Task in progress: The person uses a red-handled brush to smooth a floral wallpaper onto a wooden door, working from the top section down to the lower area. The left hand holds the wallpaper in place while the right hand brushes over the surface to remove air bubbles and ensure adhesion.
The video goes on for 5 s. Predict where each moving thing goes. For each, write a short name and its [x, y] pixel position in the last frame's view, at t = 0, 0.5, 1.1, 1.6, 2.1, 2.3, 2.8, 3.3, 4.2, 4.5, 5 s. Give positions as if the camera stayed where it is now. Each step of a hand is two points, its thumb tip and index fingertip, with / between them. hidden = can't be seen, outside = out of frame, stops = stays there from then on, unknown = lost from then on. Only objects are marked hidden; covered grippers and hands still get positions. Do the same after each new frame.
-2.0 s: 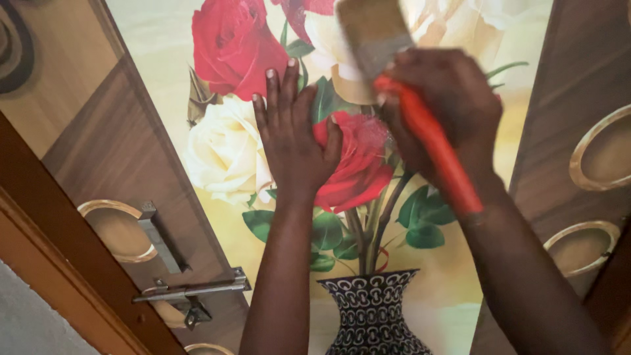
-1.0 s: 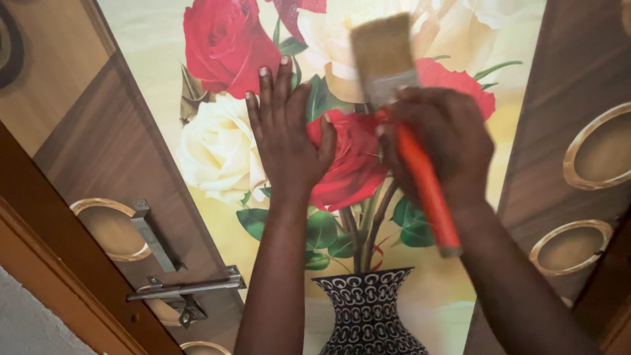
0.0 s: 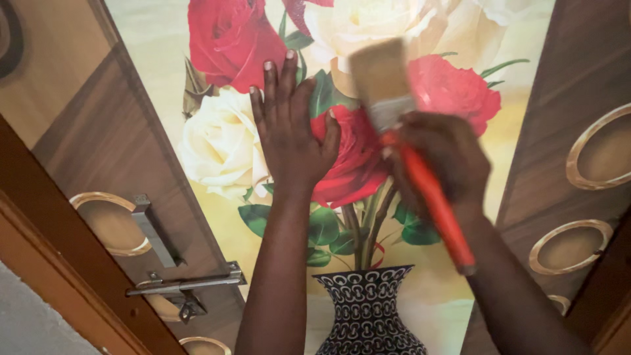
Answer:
red-handled paintbrush: [408, 156] [455, 135] [451, 133] [442, 139] [440, 113] [431, 106] [464, 91] [442, 82] [426, 76] [482, 63] [526, 23]
right hand: [391, 145]/[402, 126] [433, 128]/[451, 104] [416, 122]/[433, 101] [409, 122]/[425, 102] [412, 89]/[435, 71] [402, 94]/[419, 74] [438, 57]/[451, 48] [418, 54]/[426, 34] [392, 56]/[403, 39] [443, 42]/[470, 33] outside

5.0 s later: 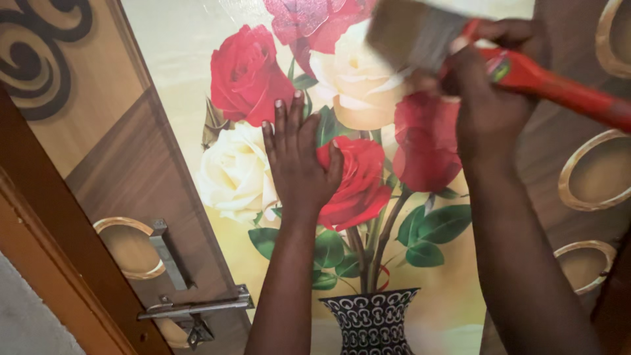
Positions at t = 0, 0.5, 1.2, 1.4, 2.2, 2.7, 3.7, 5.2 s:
red-handled paintbrush: [498, 67] [508, 53] [497, 51] [484, 56] [462, 68] [483, 64] [472, 72] [598, 107]
left hand: [332, 143]/[315, 115] [332, 141]/[317, 114] [332, 144]/[315, 115] [333, 144]/[314, 114] [331, 143]/[315, 113] [332, 145]/[316, 116] [333, 144]/[317, 114] [423, 167]/[415, 121]
right hand: [464, 48]/[491, 36] [470, 35]/[494, 19] [460, 41]/[488, 16] [454, 44]/[478, 16] [437, 58]/[463, 32] [451, 52]/[479, 25] [441, 63]/[460, 39] [561, 100]/[594, 82]

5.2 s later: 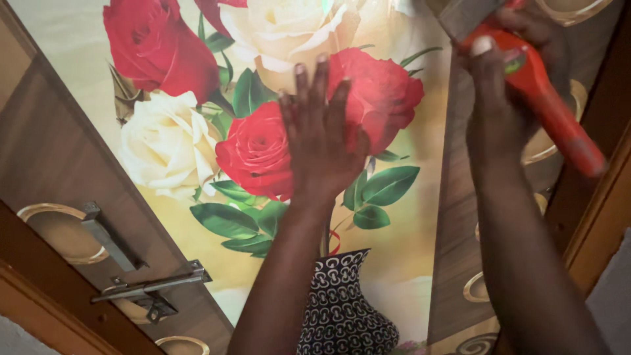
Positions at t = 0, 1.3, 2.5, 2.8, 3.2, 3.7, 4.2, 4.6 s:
red-handled paintbrush: [509, 57] [486, 62] [402, 58] [478, 25] [425, 44] [450, 84] [497, 120] [486, 134]
left hand: [356, 130]/[342, 80] [362, 116]/[346, 69] [361, 116]/[346, 71] [363, 118]/[346, 71] [360, 119]/[346, 72] [358, 134]/[341, 91] [349, 152]/[336, 115] [352, 155]/[339, 119]
right hand: [475, 50]/[505, 29] [464, 58]/[485, 41] [387, 65]/[401, 37] [446, 23]/outside [408, 51]/[424, 23] [432, 89]/[444, 70] [484, 118]/[498, 98] [470, 137]/[490, 124]

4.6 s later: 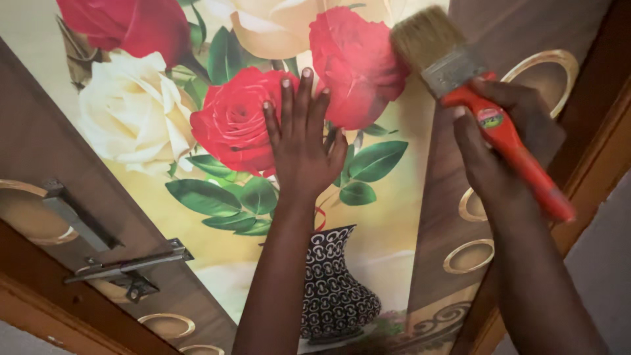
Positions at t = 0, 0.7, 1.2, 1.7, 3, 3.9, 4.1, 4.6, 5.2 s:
red-handled paintbrush: [479, 106] [394, 105] [394, 94] [402, 92] [403, 112] [425, 112] [407, 103] [430, 117] [446, 112]
left hand: [338, 129]/[324, 89] [337, 136]/[323, 98] [336, 134]/[318, 97] [336, 131]/[303, 95] [336, 134]/[300, 99] [337, 135]/[303, 97] stops
right hand: [462, 110]/[484, 95] [377, 109]/[395, 87] [383, 103]/[393, 80] [392, 96]/[401, 79] [389, 117]/[401, 97] [407, 107]/[416, 88] [397, 104]/[406, 84] [420, 117]/[429, 99] [433, 116]/[448, 101]

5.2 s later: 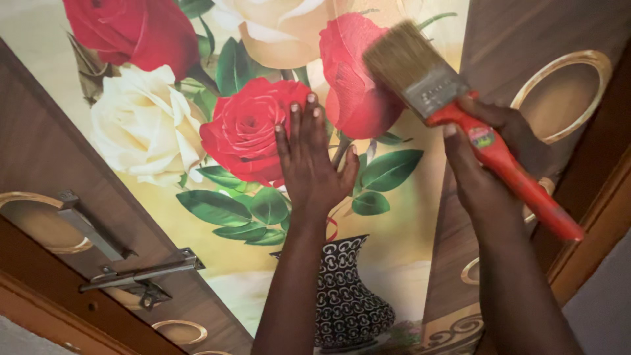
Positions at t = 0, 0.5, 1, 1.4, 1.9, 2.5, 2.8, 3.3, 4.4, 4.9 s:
red-handled paintbrush: [465, 123] [485, 138] [465, 177] [455, 182] [449, 183] [426, 184] [436, 155] [409, 123] [419, 178] [446, 182]
left hand: [349, 144]/[315, 108] [347, 143]/[316, 108] [348, 146]/[319, 110] [346, 144]/[321, 110] [347, 146]/[321, 111] [347, 146]/[323, 112] [345, 145]/[318, 111] [345, 148]/[309, 112] [339, 151]/[299, 118] [338, 152]/[301, 116]
right hand: [452, 127]/[468, 112] [480, 148]/[497, 131] [456, 177]/[466, 159] [446, 184]/[462, 167] [441, 182]/[458, 166] [415, 183]/[430, 165] [421, 157]/[436, 139] [394, 129]/[411, 110] [407, 178]/[419, 158] [435, 179]/[448, 162]

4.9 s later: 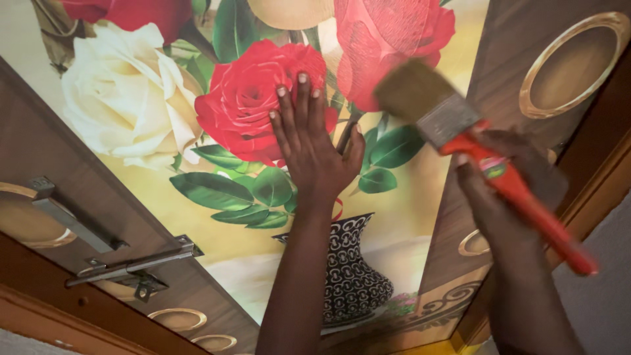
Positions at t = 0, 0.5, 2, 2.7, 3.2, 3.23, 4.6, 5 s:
red-handled paintbrush: [478, 156] [463, 170] [395, 141] [399, 123] [410, 122] [407, 119] [455, 141] [442, 145]
left hand: [351, 126]/[312, 85] [352, 125]/[314, 87] [406, 115]/[411, 75] [401, 96]/[410, 52] [423, 98]/[439, 57] [420, 94]/[436, 53] [469, 120]/[475, 82] [453, 130]/[462, 89]
right hand: [464, 153]/[481, 133] [452, 167]/[457, 150] [417, 85]/[450, 22] [417, 85]/[453, 24] [418, 87]/[484, 10] [418, 87]/[484, 11] [442, 60]/[473, 11] [442, 63]/[474, 12]

